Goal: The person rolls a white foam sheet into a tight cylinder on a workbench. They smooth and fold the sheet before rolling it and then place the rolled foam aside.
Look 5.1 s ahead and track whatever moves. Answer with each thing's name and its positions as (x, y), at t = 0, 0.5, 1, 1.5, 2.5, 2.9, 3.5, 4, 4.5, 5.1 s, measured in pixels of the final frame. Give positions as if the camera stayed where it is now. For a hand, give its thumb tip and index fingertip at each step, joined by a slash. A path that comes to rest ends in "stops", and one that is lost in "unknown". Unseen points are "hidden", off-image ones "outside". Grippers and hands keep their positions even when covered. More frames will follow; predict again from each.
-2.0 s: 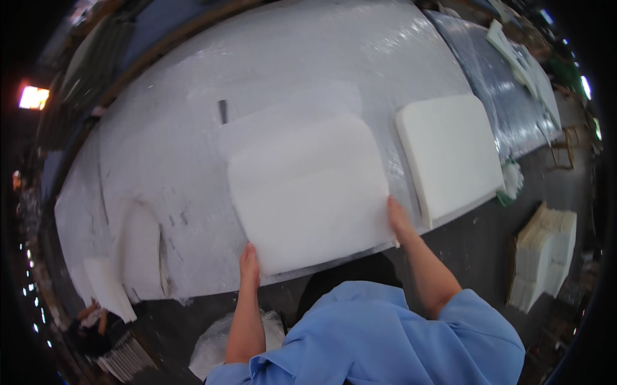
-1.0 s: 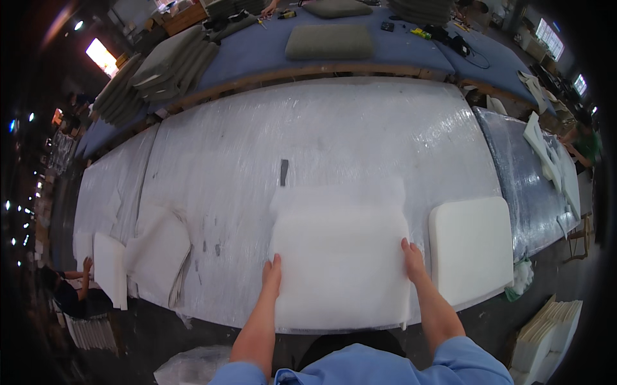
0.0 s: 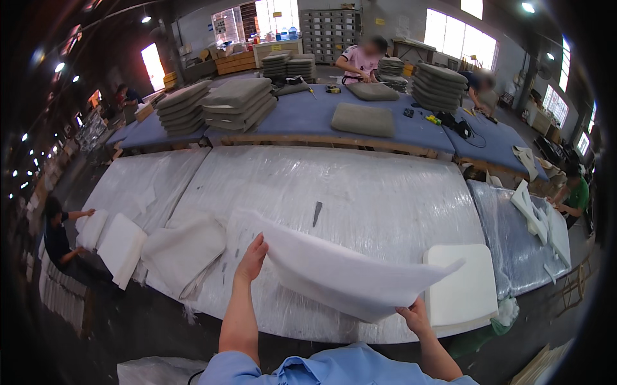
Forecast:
white foam pad wrapped in batting: (339, 275) (333, 268) (325, 270) (322, 279) (340, 275) (327, 282) (322, 292) (331, 287) stops
left hand: (266, 239)/(274, 230) (275, 243)/(275, 230) (264, 248)/(268, 245) (267, 260)/(270, 262) (358, 301)/(354, 275) (360, 311)/(355, 283) (358, 321)/(353, 293) (359, 319)/(355, 292) (321, 307)/(301, 290) (336, 288)/(334, 281)
right hand: (395, 306)/(399, 293) (378, 289)/(399, 247) (348, 241)/(353, 244) (344, 265)/(348, 269) (374, 268)/(382, 267) (362, 279)/(369, 280) (280, 267)/(290, 272) (318, 260)/(323, 268) (337, 279)/(338, 290) (338, 273)/(336, 284)

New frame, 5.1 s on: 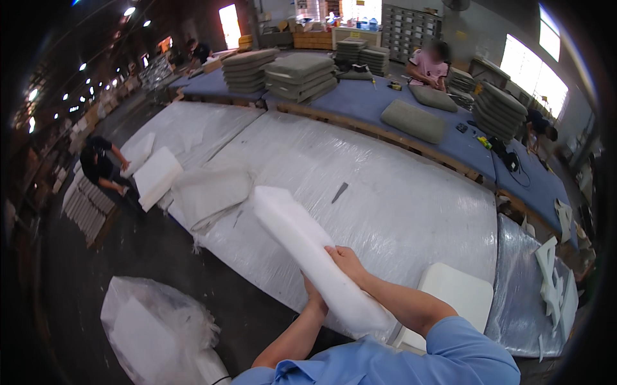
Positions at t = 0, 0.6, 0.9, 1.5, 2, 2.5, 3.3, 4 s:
white foam pad wrapped in batting: (320, 262) (332, 264) (328, 268) (333, 268) (346, 263) (344, 267) (349, 267) (352, 258)
left hand: (321, 261)/(324, 255) (322, 247)/(313, 228) (331, 251)/(330, 226) (329, 246)/(331, 223) (343, 276)/(345, 250) (346, 304)/(350, 277) (349, 303)/(358, 277) (360, 303)/(362, 276)
right hand: (328, 247)/(323, 258) (344, 257)/(337, 265) (341, 259)/(333, 267) (353, 285)/(340, 291) (352, 284)/(352, 295) (353, 300)/(342, 307) (359, 305)/(358, 304) (359, 294)/(357, 308)

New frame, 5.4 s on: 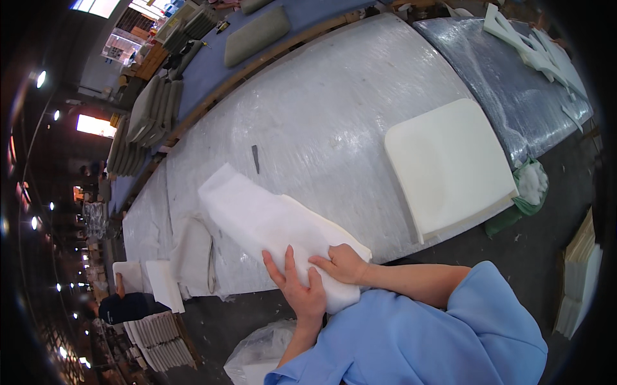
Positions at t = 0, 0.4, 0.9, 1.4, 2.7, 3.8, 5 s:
left hand: (310, 271)/(290, 249) (309, 273)/(289, 250) (311, 270)/(287, 245) (283, 249)/(254, 229) (280, 248)/(252, 226) (259, 226)/(230, 209) (249, 215)/(224, 204)
right hand: (309, 262)/(325, 261) (298, 229)/(312, 226) (280, 230)/(295, 235) (278, 235)/(297, 242) (259, 218)/(272, 221) (264, 212)/(274, 212) (243, 200)/(248, 198)

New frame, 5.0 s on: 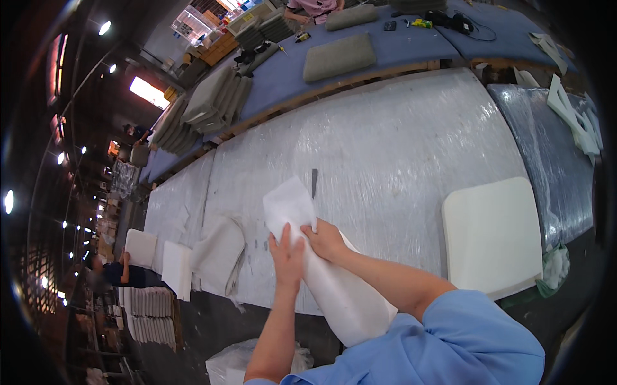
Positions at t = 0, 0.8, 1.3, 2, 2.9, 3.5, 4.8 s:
white foam pad wrapped in batting: (323, 268) (328, 272) (329, 270) (336, 273) (329, 284) (331, 284) (341, 291)
white batting scrap: hidden hidden hidden hidden (357, 240) (407, 261) (386, 315)
left hand: (307, 243)/(283, 224) (298, 241)/(276, 219) (301, 238)/(279, 217) (283, 204)/(281, 201) (275, 227)/(274, 219) (261, 221)/(253, 212) (381, 336)/(363, 308)
right hand: (305, 227)/(308, 225) (329, 240)/(332, 238) (313, 191)/(311, 207) (287, 198)/(295, 202) (365, 199)/(365, 200) (468, 203)/(458, 198) (377, 274)/(375, 271)

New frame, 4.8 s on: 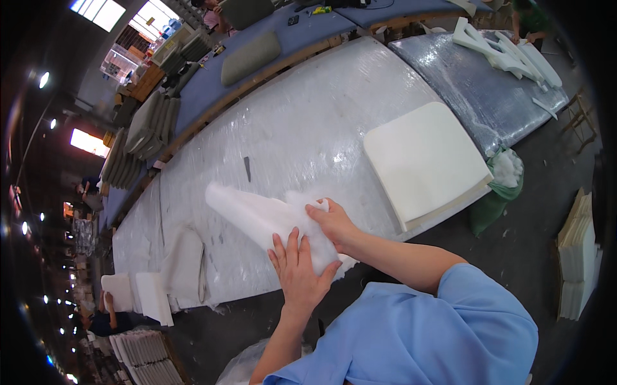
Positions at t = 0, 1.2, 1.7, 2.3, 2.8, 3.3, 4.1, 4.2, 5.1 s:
white foam pad wrapped in batting: (278, 227) (323, 204) (332, 186) (325, 188) (319, 195) (292, 209) (267, 226) (264, 226) (279, 220)
white batting scrap: (310, 214) (514, 160) (511, 176) (512, 171) stops
left hand: (336, 263)/(305, 239) (329, 228)/(312, 207) (339, 216)/(322, 202) (333, 222)/(315, 209) (328, 227)/(318, 211) (327, 236)/(313, 218) (345, 257)/(336, 239) (340, 257)/(330, 241) (358, 235)/(344, 223)
right hand: (307, 206)/(307, 206) (508, 163)/(509, 163) (489, 186)/(491, 190) (481, 185)/(480, 191) (491, 186)/(491, 188) (390, 196)/(377, 184) (232, 191)/(241, 194) (238, 193)/(250, 198) (238, 165)/(253, 163)

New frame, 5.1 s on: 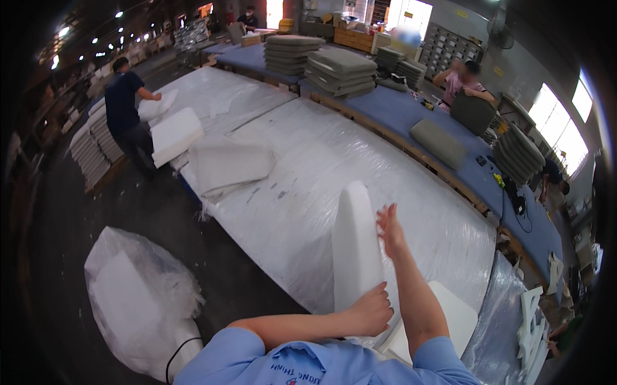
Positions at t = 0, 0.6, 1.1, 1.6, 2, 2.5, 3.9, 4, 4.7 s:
white foam pad wrapped in batting: (357, 260) (372, 268) (371, 240) (334, 220) (341, 239) (372, 247) (363, 244) stops
left hand: (385, 328)/(385, 312) (371, 322)/(385, 308) (360, 204)/(344, 187) (331, 245)/(303, 208) (345, 307)/(335, 260) (361, 266)/(384, 256) (376, 259)/(376, 254) (376, 260)/(375, 258) (372, 258)/(366, 255)
right hand: (389, 204)/(382, 209) (392, 242)/(408, 217) (377, 232)/(404, 198) (338, 264)/(353, 233) (365, 257)/(352, 244) (401, 268)/(376, 261) (382, 278)/(373, 293) (382, 279)/(372, 292) (376, 277)/(373, 289)

